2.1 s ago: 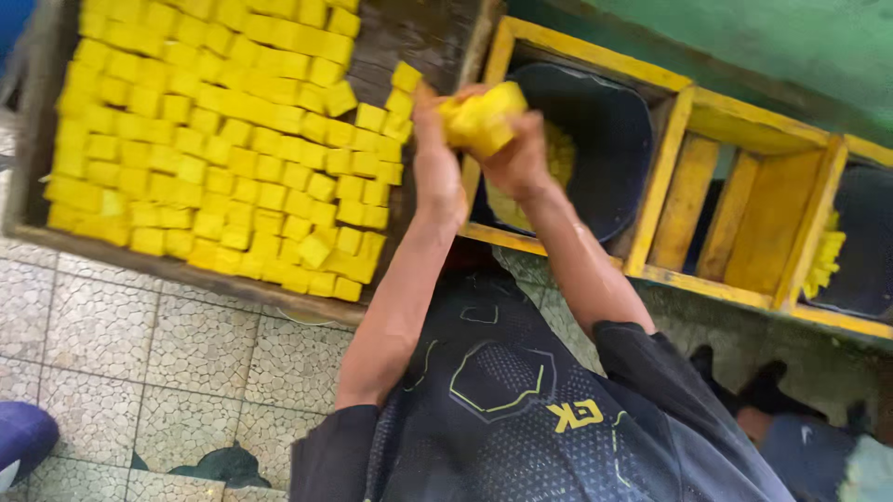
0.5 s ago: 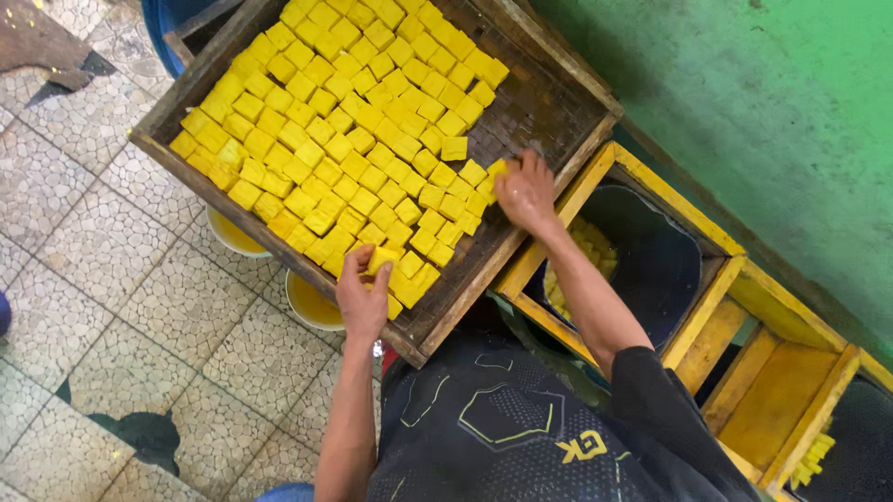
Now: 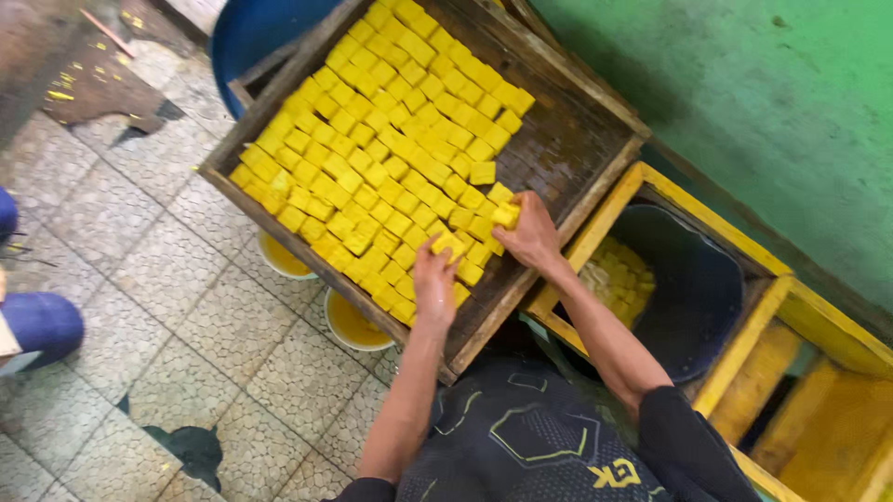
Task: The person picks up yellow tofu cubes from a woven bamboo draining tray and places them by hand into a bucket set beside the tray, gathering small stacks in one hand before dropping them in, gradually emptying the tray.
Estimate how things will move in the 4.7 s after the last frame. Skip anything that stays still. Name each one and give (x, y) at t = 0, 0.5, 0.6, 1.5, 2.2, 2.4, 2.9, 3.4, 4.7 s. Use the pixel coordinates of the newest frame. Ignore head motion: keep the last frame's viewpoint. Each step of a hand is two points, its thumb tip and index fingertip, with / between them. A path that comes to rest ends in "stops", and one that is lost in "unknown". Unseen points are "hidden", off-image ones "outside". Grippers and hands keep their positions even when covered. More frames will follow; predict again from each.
stack of yellow tofu cubes: (448, 245) (519, 270) (567, 273) (581, 331) hidden hidden hidden hidden hidden
stack of yellow tofu cubes: hidden hidden hidden hidden (450, 211) (441, 229) (410, 257) (399, 268) (602, 313)
left hand: (444, 250)/(441, 235) (490, 250)/(517, 230) (537, 269)/(550, 242) (460, 235)/(453, 212) (451, 210)/(445, 195) (440, 232)/(431, 216) (385, 244)/(393, 229) (359, 258)/(383, 237) (458, 263)/(490, 265)
right hand: (494, 227)/(513, 202) (502, 299)/(525, 240) (554, 299)/(562, 258) (583, 270)/(593, 262) (488, 211)/(496, 191) (486, 214)/(495, 192) (470, 201)/(476, 183) (464, 239)/(473, 221) (600, 317)/(606, 304)

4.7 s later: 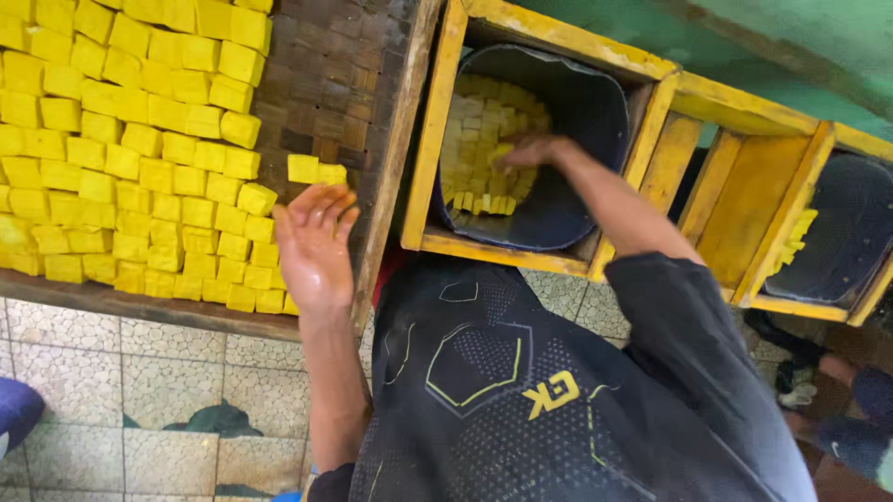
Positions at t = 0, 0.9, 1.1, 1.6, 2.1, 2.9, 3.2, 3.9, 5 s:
stack of yellow tofu cubes: (317, 172) (317, 172) (309, 154) (247, 169) (171, 186) (144, 229) (270, 231) hidden hidden
left hand: (273, 211)/(320, 189) (303, 154)/(296, 125) (322, 158)/(319, 136) (338, 157)/(323, 138) (159, 176)/(170, 132) (144, 212)/(148, 160) (208, 210)/(248, 143) (353, 205)/(357, 180) (250, 217)/(254, 203)
right hand: (498, 164)/(504, 142) outside outside outside (229, 184)/(193, 159) (217, 219)/(171, 172) (300, 270)/(234, 191) (497, 113)/(493, 96) outside

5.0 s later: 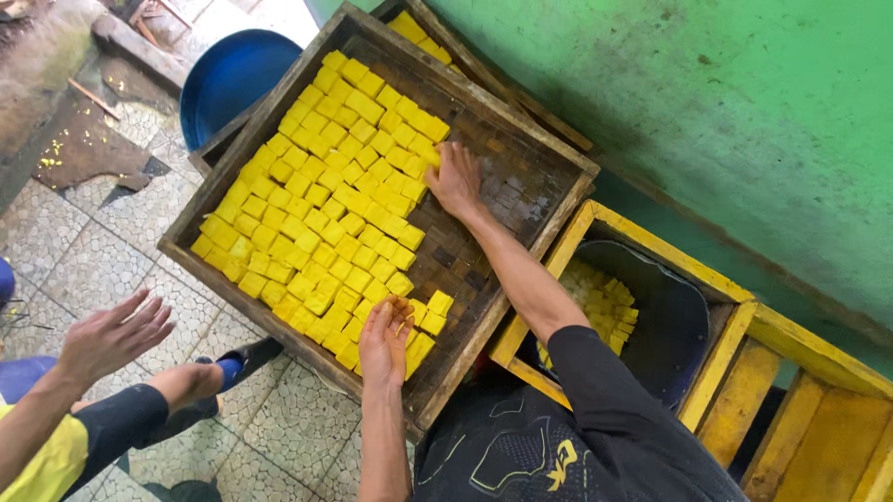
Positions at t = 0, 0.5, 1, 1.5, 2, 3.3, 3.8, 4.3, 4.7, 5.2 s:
stack of yellow tofu cubes: (431, 156) (389, 255) (393, 298) (361, 279) (495, 306) hidden hidden hidden hidden hidden
stack of yellow tofu cubes: hidden hidden hidden hidden hidden hidden (387, 211) (396, 244) (361, 320) (318, 341)
left hand: (386, 309)/(393, 300) (354, 243)/(369, 235) (376, 283)/(391, 275) (321, 273)/(346, 258) (487, 276)/(506, 255) (387, 333)/(392, 316) (351, 350)/(357, 336) (365, 289)/(372, 279) (338, 310)/(359, 299) (293, 334)/(313, 311)
right hand: (427, 162)/(439, 144) (390, 241)/(386, 215) (403, 144)/(421, 131) (379, 223)/(388, 187) (489, 303)/(511, 265) (412, 191)/(424, 174) (387, 216)/(401, 199) (392, 260)/(407, 235) (406, 261)/(414, 246) (371, 280)/(388, 260)

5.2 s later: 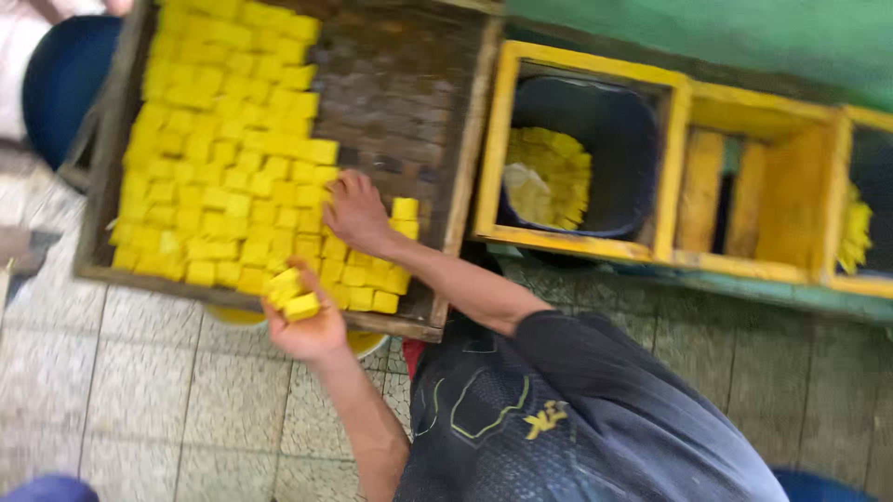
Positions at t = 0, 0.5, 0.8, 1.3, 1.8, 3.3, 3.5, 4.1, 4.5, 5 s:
stack of yellow tofu cubes: (292, 296) (269, 300) (319, 274) (536, 143) hidden hidden hidden hidden hidden hidden
stack of yellow tofu cubes: hidden hidden hidden hidden hidden (345, 258) (340, 262) (381, 256) (538, 150) (513, 179)
left hand: (261, 298)/(272, 268) (232, 301)/(254, 279) (255, 290)/(275, 254) (471, 162)/(476, 146) (377, 272)/(373, 262) (344, 268)/(333, 249) (340, 272)/(327, 254) (328, 244)/(356, 215) (453, 204)/(446, 186) (500, 197)/(497, 183)
right hand: (316, 213)/(324, 188) (301, 239)/(306, 198) (343, 315)/(319, 276) (553, 133)/(517, 124) (457, 166)/(470, 163) (403, 273)/(404, 242) (391, 278)/(393, 246) (384, 296)/(385, 215) (513, 180)/(519, 138) (519, 176)/(504, 151)

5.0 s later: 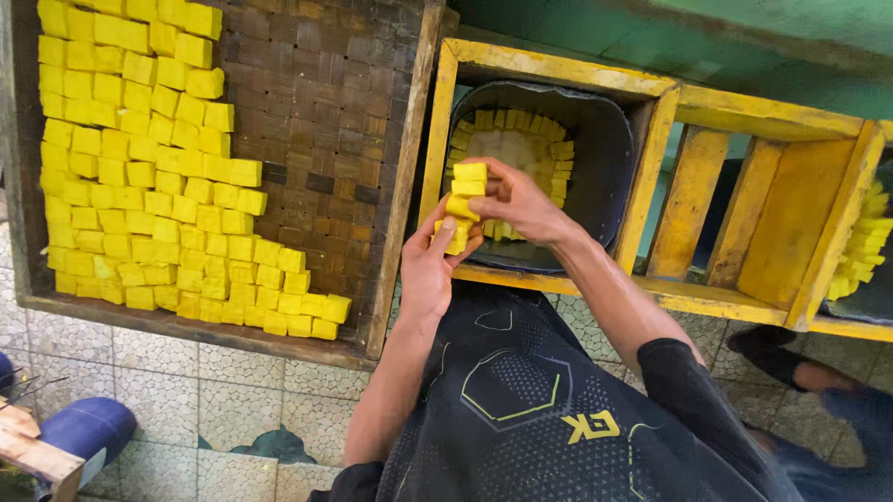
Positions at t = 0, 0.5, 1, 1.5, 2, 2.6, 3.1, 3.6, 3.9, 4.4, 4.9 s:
stack of yellow tofu cubes: (465, 199) (460, 178) hidden hidden hidden hidden hidden hidden hidden hidden hidden
stack of yellow tofu cubes: (452, 236) (359, 272) (296, 298) (276, 262) (241, 257) (275, 279) (235, 248) (304, 227) (498, 156) hidden hidden
left hand: (449, 221)/(452, 197) (347, 266)/(346, 242) (299, 310)/(286, 286) (269, 267)/(266, 251) (207, 261)/(217, 239) (251, 284)/(253, 263) (194, 272)/(207, 232) (249, 217)/(282, 168) (335, 236)/(325, 205) (274, 305)/(253, 299) (299, 284)/(272, 277)
right hand: (466, 205)/(456, 166) (455, 192)/(456, 162) (464, 128)/(473, 107) (257, 164)/(256, 145) (200, 220)/(184, 182) (147, 12)/outside (207, 168)/(175, 123) (289, 233)/(292, 157) (483, 152)/(488, 131) (461, 170)/(465, 159) (212, 89)/(216, 55)

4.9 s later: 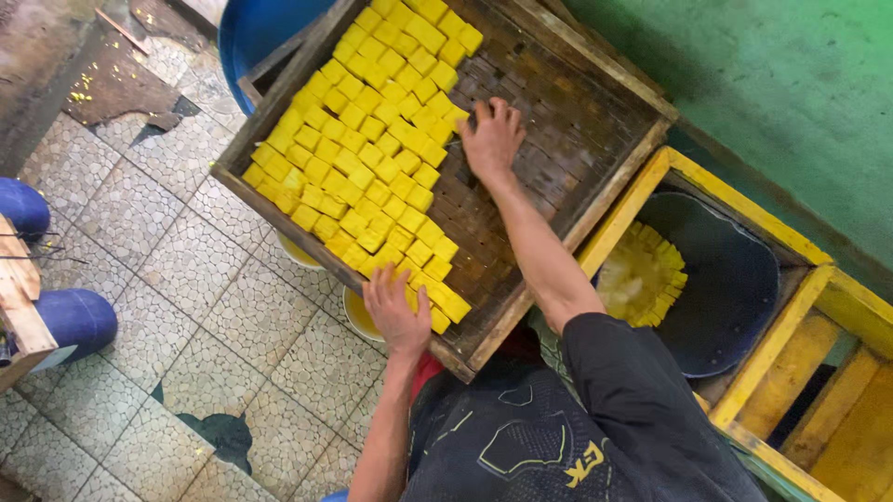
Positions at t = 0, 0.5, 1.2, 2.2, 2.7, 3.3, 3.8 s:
small bunch of yellow tofu cubes: (458, 121) (453, 145) hidden hidden hidden hidden hidden
stack of yellow tofu cubes: hidden hidden hidden (439, 50) (389, 191) (407, 260) (373, 235)
left hand: (423, 288)/(406, 272) (419, 298)/(410, 285) (409, 303)/(399, 292) (422, 287)/(410, 275) (369, 206)/(357, 195) (389, 247)/(403, 237) (344, 231)/(361, 212)
right hand: (457, 115)/(477, 96) (444, 147)/(463, 119) (602, 246)/(605, 239) (431, 49)/(448, 31) (403, 185)/(392, 150) (409, 117)/(421, 96) (386, 200)/(383, 158)

